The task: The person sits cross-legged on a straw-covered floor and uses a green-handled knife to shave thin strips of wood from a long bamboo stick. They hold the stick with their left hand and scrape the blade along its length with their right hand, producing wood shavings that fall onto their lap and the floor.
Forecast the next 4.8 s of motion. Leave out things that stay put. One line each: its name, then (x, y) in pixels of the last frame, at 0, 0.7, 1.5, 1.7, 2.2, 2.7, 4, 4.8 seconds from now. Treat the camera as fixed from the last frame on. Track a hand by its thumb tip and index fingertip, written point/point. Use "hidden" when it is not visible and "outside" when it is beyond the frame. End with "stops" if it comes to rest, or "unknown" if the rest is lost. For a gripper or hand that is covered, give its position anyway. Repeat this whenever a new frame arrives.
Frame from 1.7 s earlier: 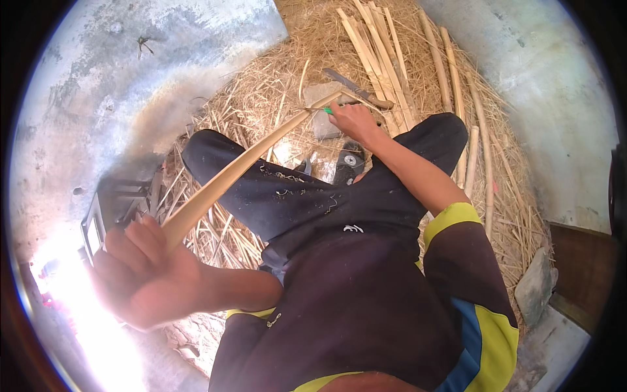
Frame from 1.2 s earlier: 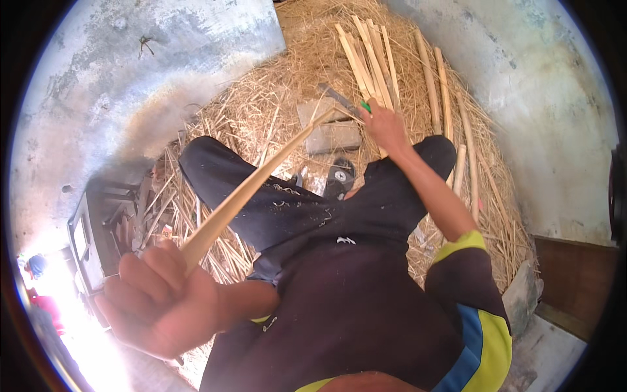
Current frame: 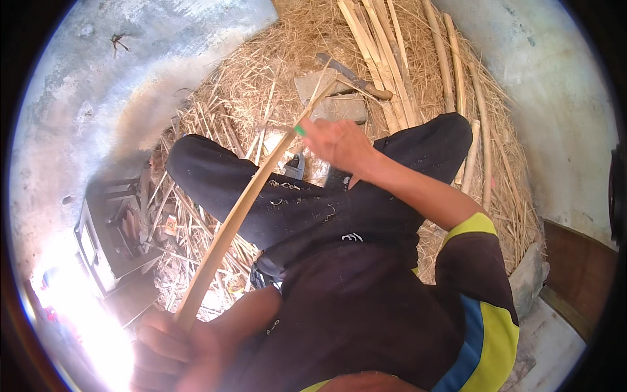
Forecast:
long split bamboo stick: (252, 192) (254, 190) (259, 188) (258, 196) (257, 197) (265, 199) (246, 199) (236, 208)
green-handled knife: (299, 129) (324, 132) (325, 117) (340, 119) (333, 113) (330, 129) (359, 93) (311, 126)
left hand: (133, 387)/(170, 381) (130, 379)/(168, 373) (158, 359)/(184, 361) outside/(179, 385) outside/(185, 385) outside (115, 345)/(152, 353) outside/(177, 382)
right hand: (318, 133)/(317, 121) (322, 151)/(331, 144) (330, 129)/(336, 121) (340, 132)/(348, 125) (336, 122)/(343, 114) (332, 139)/(340, 132) (357, 106)/(360, 97) (312, 144)/(315, 130)

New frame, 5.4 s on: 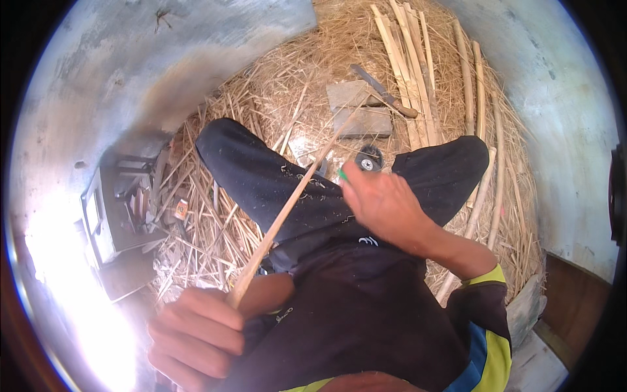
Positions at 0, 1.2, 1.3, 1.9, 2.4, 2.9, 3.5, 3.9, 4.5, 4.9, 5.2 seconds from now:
long split bamboo stick: (297, 193) (297, 179) (298, 185) (306, 181) (304, 183) (309, 187) (296, 196) (299, 200) (291, 199) (305, 195) (290, 208)
green-handled knife: (342, 174) (313, 178) (306, 194) (321, 173) (336, 147) (394, 130) (325, 181) (315, 194) (315, 173) (363, 142) (319, 190)
left hand: outside/(217, 371) (138, 362)/(185, 363) (148, 375)/(192, 371) (168, 385)/(199, 362) (151, 381)/(198, 374) (146, 380)/(191, 374) (146, 391)/(194, 386) (146, 388)/(196, 382) outside/(194, 384) (148, 391)/(195, 383) (145, 387)/(194, 382)
right hand: (335, 214)/(342, 203) (325, 192)/(334, 182) (319, 203)/(327, 194) (346, 175)/(349, 166) (348, 157)/(351, 146) (391, 138)/(392, 132) (331, 194)/(343, 190) (323, 205)/(335, 196) (327, 186)/(331, 174) (358, 157)/(361, 146) (323, 209)/(334, 196)

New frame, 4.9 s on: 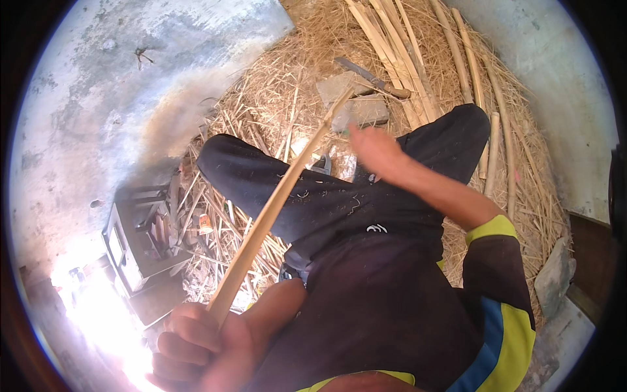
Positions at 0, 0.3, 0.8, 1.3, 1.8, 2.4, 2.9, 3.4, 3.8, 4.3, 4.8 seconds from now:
long split bamboo stick: (278, 196) (265, 210) (255, 227) (264, 215) (254, 221) (268, 211) (269, 205) (264, 214) (238, 232) (232, 239) (236, 224)
green-handled knife: (348, 132) (302, 189) (277, 267) (277, 242) (286, 203) (310, 174) (320, 155) (295, 212) (260, 274) (253, 271) (238, 272)
left hand: (156, 384)/(201, 379) (154, 380)/(201, 378) (152, 375)/(202, 374) (152, 368)/(197, 367) (154, 374)/(197, 372) (154, 373)/(191, 367) (154, 381)/(201, 377) (169, 375)/(211, 364) (153, 372)/(195, 362) (145, 375)/(191, 369) (125, 351)/(170, 347)
right hand: (346, 147)/(348, 136) (310, 205)/(318, 191) (294, 270)/(302, 260) (301, 223)/(308, 216) (304, 210)/(311, 203) (323, 187)/(321, 174) (322, 173)/(327, 161) (303, 228)/(307, 210) (284, 271)/(279, 267) (275, 261)/(288, 254) (268, 269)/(261, 261)

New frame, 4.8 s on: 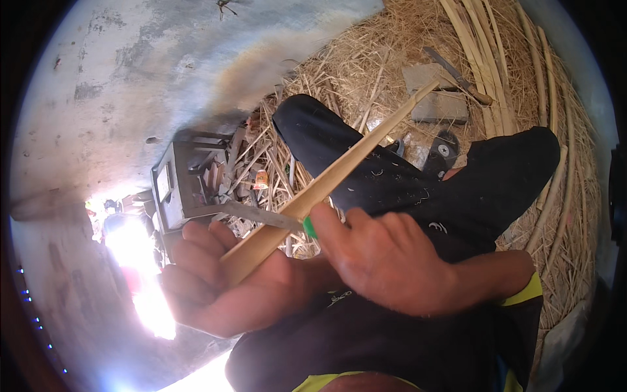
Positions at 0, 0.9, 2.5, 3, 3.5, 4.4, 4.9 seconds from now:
long split bamboo stick: (331, 176) (346, 178) (362, 179) (362, 176) (363, 175) (362, 176) (351, 170)
green-handled knife: (309, 227) (373, 152) (377, 167) (406, 141) (465, 140) (433, 123) (432, 118)
left hand: (155, 283)/(213, 290) (167, 293)/(218, 299) (176, 344)/(222, 339) (184, 344)/(230, 333) (166, 322)/(212, 323) (162, 322)/(207, 319) (160, 300)/(202, 303)
right hand: (340, 233)/(337, 222) (395, 160)/(397, 148) (395, 183)/(398, 170) (418, 149)/(424, 143) (455, 139)/(458, 137) (445, 127)/(447, 121) (431, 121)/(435, 124)

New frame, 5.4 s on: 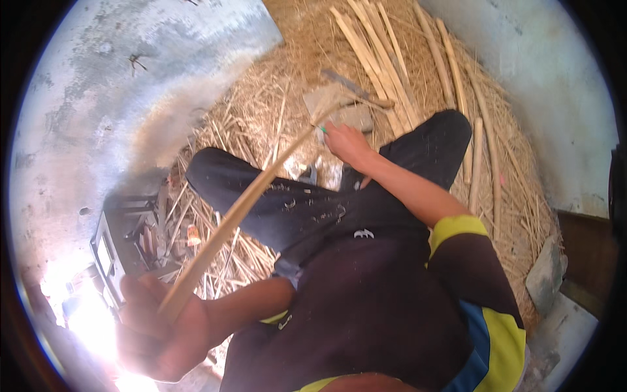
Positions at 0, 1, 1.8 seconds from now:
long split bamboo stick: (247, 199) (239, 180) (234, 167)
green-handled knife: (323, 129) (356, 111) (355, 135)
wooden-handled machete: (358, 90) (358, 90) (345, 74)
left hand: (119, 352)/(161, 347) (92, 309)/(125, 312) (64, 301)/(89, 303)
right hand: (326, 135)/(328, 130) (357, 122)/(363, 115) (356, 89)/(367, 93)

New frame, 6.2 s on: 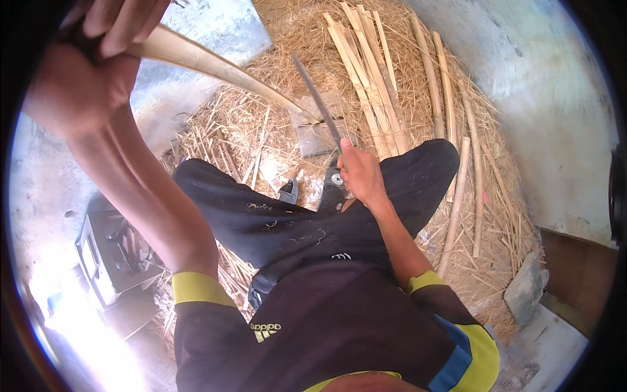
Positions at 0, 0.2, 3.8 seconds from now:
wooden-handled machete: (324, 112) (311, 112) (331, 140)
right hand: (343, 143)/(340, 167) (330, 149)/(328, 167) (339, 140)/(336, 161)

